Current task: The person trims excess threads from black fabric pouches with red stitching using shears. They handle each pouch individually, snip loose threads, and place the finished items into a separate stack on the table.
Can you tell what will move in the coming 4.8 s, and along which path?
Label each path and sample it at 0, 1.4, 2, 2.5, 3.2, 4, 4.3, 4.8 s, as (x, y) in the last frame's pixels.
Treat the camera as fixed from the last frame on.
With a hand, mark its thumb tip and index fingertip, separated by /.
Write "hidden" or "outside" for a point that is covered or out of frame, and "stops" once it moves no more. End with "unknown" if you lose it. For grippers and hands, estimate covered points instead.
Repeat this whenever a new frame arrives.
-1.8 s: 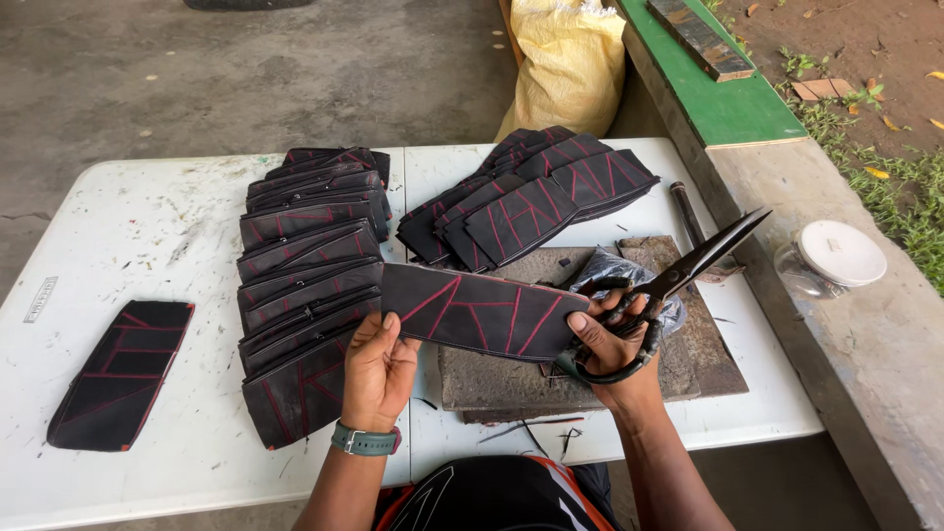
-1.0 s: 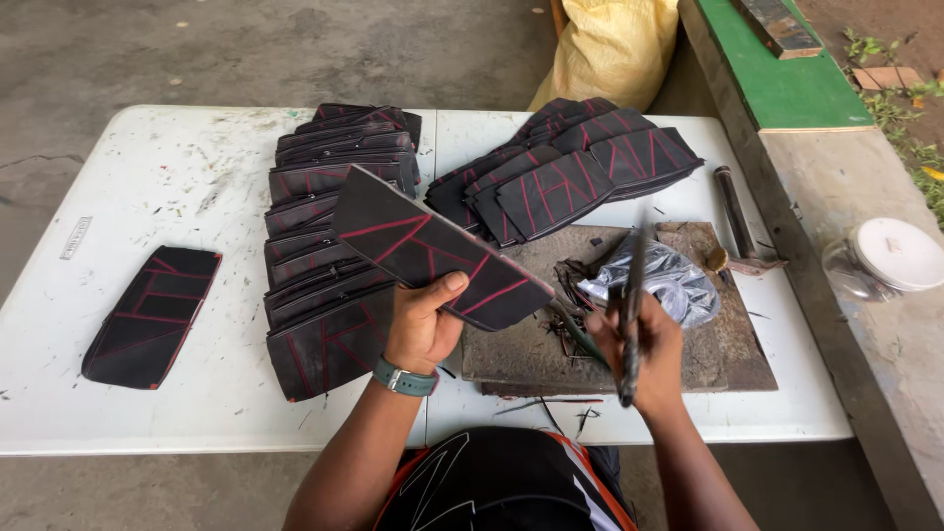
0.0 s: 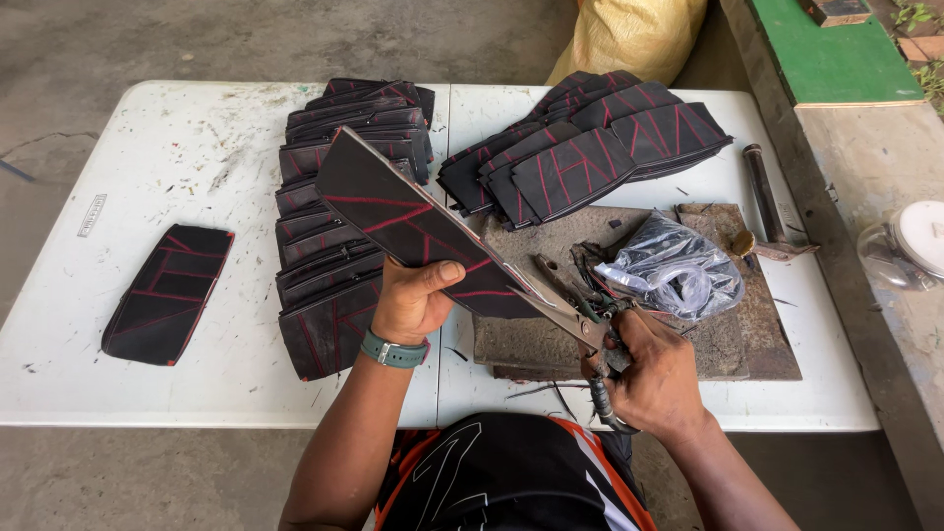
black pouch with red diagonal stitching: (417, 229) (409, 233) (408, 235) (424, 253) (459, 248) (523, 316) (515, 322) (509, 304)
large metal shears: (593, 336) (582, 347) (580, 347) (573, 360) (605, 311) (668, 245) (665, 248) (650, 321)
left hand: (456, 270)/(440, 224) (447, 272)/(431, 226) (448, 274)/(431, 229) (461, 289)/(443, 242) (482, 288)/(471, 246) (518, 342)/(517, 314) (516, 291)/(489, 297) (498, 295)/(492, 284)
right hand: (594, 354)/(616, 345) (576, 363)/(603, 351) (581, 355)/(605, 351) (567, 364)/(597, 358) (575, 334)/(589, 356) (590, 288)/(614, 275) (583, 287)/(609, 275) (636, 334)/(666, 315)

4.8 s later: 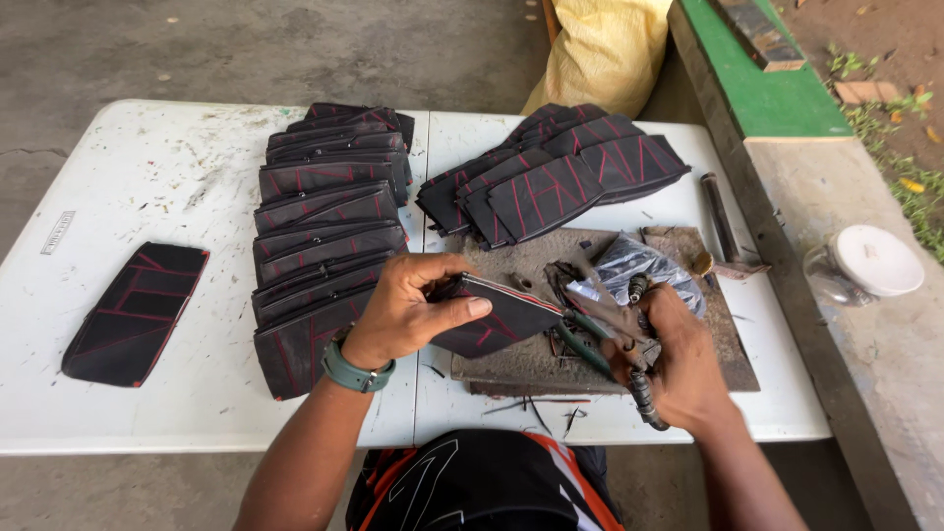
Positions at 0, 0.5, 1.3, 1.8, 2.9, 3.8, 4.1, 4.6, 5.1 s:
black pouch with red diagonal stitching: (494, 316) (489, 322) (489, 329) (497, 339) (471, 243) (520, 319) (537, 299) (513, 331) (501, 292)
large metal shears: (625, 333) (604, 349) (596, 352) (592, 356) (624, 328) (621, 311) (620, 312) (656, 289) (635, 257)
left hand: (484, 307)/(478, 297) (486, 315)/(474, 306) (495, 323)/(483, 311) (505, 333)/(494, 317) (410, 204)/(413, 196) (528, 436)/(523, 361) (493, 327)/(494, 270) (505, 336)/(516, 292) (498, 304)/(497, 263)
right hand: (613, 346)/(640, 328) (611, 369)/(638, 352) (606, 371)/(627, 351) (603, 370)/(627, 363) (594, 350)/(600, 364) (576, 357)/(570, 336) (564, 356)/(584, 346) (592, 339)/(592, 304) (576, 301)/(584, 284)

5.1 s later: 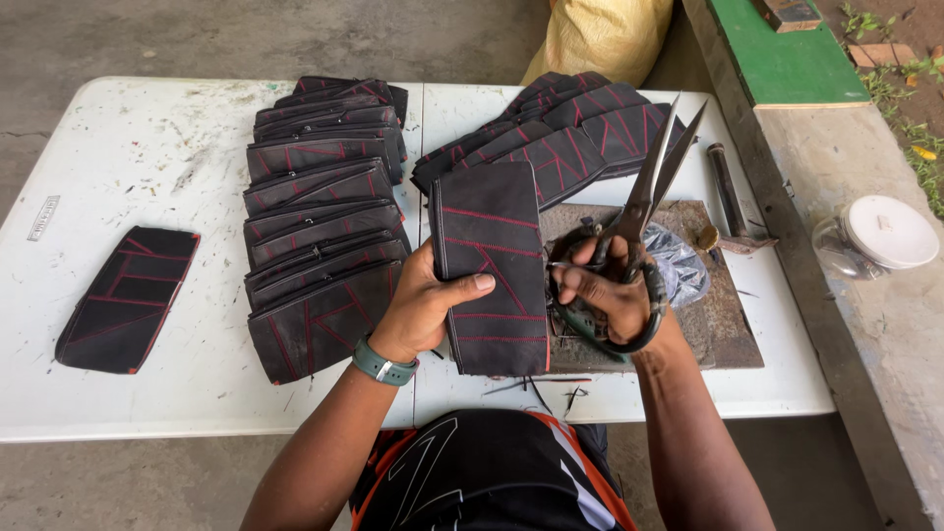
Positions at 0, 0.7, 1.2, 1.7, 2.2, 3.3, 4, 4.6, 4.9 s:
black pouch with red diagonal stitching: (491, 270) (467, 267) (467, 247) (494, 242) (506, 263) (463, 212) (417, 177) stops
large metal shears: (630, 230) (684, 203) (657, 259) (619, 267) (612, 280) (617, 261) (543, 317) (546, 325) (547, 324)
left hand: (488, 282)/(487, 240) (467, 283)/(459, 239) (472, 269)/(459, 238) (476, 254)/(470, 234) (470, 233)/(468, 228) (496, 261)/(482, 220) (460, 241)/(447, 197) stops
right hand: (569, 277)/(577, 259) (636, 235)/(654, 214) (597, 299)/(605, 273) (558, 295)/(570, 288) (555, 304)/(569, 296) (547, 281)/(568, 276) (516, 347)/(531, 342) (519, 347)/(537, 360) (522, 342)/(546, 365)

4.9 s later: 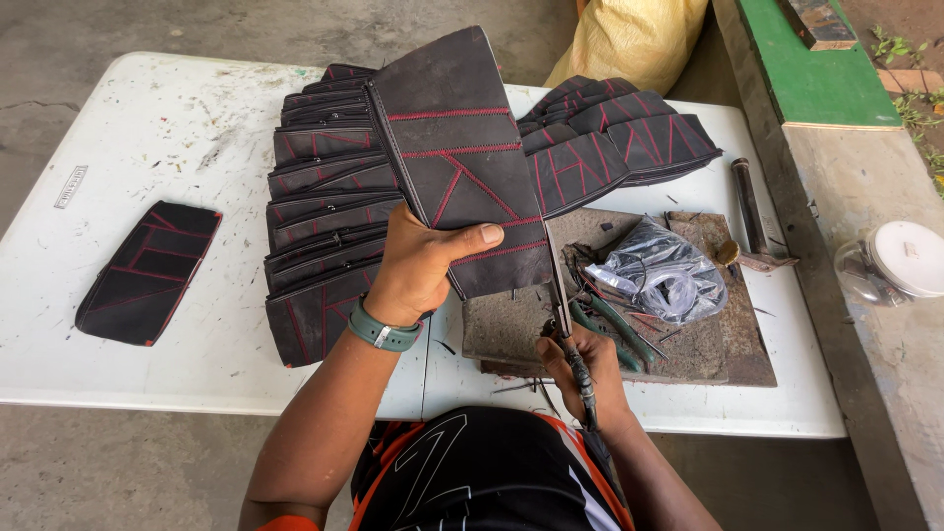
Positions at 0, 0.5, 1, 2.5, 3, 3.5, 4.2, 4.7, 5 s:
black pouch with red diagonal stitching: (460, 165) (479, 185) (476, 182) (534, 313) (539, 332) (541, 331) (515, 336) (481, 309) (475, 308)
large metal shears: (565, 324) (572, 320) (575, 316) (700, 259) (685, 269) (674, 339) (693, 310) (691, 328) (682, 328)
left hand: (495, 236)/(487, 190) (508, 256)/(502, 208) (506, 253)/(500, 208) (532, 277)/(533, 270) (543, 295)/(539, 284) (539, 330)/(533, 307) (534, 315)/(526, 300) (496, 264)/(486, 253) (490, 261)/(480, 250)
right hand: (539, 340)/(562, 366) (544, 348)/(551, 352) (550, 345)/(558, 346) (605, 284)/(632, 275) (602, 296)/(622, 289) (652, 356)/(666, 310) (685, 326)/(687, 306) (696, 362)/(713, 342) (687, 357)/(706, 332)

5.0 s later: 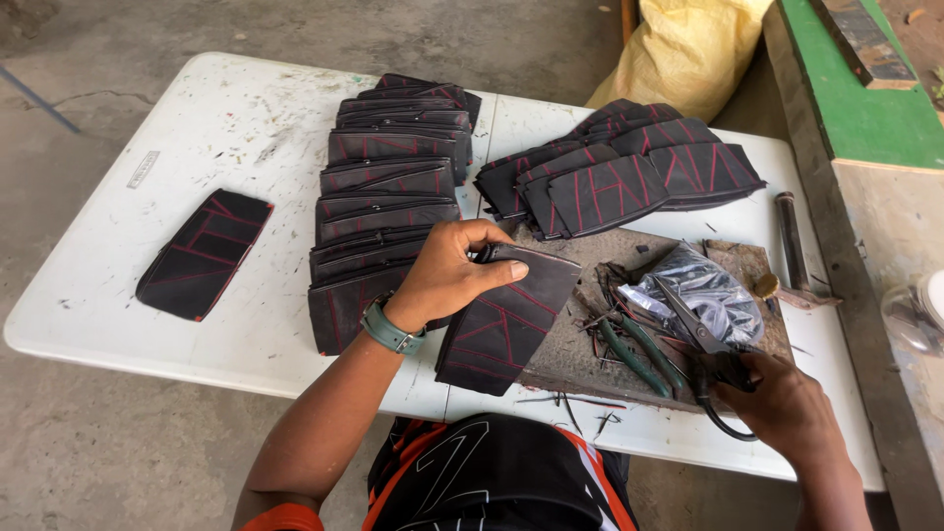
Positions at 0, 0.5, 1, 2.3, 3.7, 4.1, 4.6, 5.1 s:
black pouch with red diagonal stitching: (506, 317) (588, 344) (535, 290) (220, 245) (460, 247) (424, 310) (420, 306) (383, 225)
large metal shears: (714, 354) (633, 366) stops
left hand: (524, 273)/(515, 262) (547, 404)/(551, 371) (465, 345)/(464, 311) (251, 288)/(149, 265) (461, 328)/(435, 275) (366, 304)/(348, 275) (361, 310)/(356, 289) (387, 304)/(367, 263)
right hand: (716, 388)/(737, 364) (621, 325)/(619, 294) (577, 286)/(597, 260) (615, 335)/(614, 322) (470, 327)/(486, 262) (511, 289)/(495, 258) (494, 308)/(490, 266) (420, 354)/(400, 331)

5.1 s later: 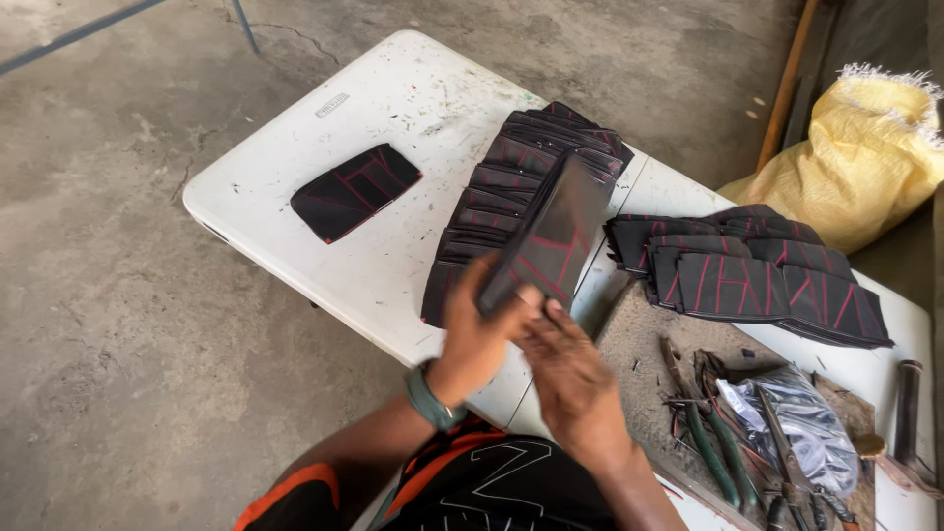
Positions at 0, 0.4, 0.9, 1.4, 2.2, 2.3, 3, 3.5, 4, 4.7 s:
black pouch with red diagonal stitching: (549, 236) (369, 198) (380, 197) (428, 225) (470, 289) (453, 284) (361, 203) (379, 162) (416, 193) (416, 193)
black pouch with red stitching and red corners: (356, 192) (387, 184) (411, 179) (473, 199) hidden hidden hidden hidden hidden hidden
overlapping stack of black pouches: (479, 236) (479, 236) (479, 236) (479, 236) (502, 231) (486, 222) (393, 151) (421, 113) (473, 148) (473, 148)
left hand: (526, 307)/(514, 263) (367, 230)/(315, 201) (358, 218)/(304, 182) (368, 241)/(362, 215) (528, 340)/(535, 290) (514, 336)/(519, 286) (435, 257)/(436, 208) (424, 224)/(425, 177) (629, 309)/(631, 268) (675, 329)/(681, 270)
right hand: (535, 364)/(531, 336) (567, 381)/(568, 353) (537, 335)/(577, 272) (578, 256)/(624, 237) (562, 221)/(567, 217) (544, 217)/(548, 213) (472, 190)/(492, 178) (548, 327)/(547, 305) (711, 459)/(743, 421) (684, 444)/(707, 415)

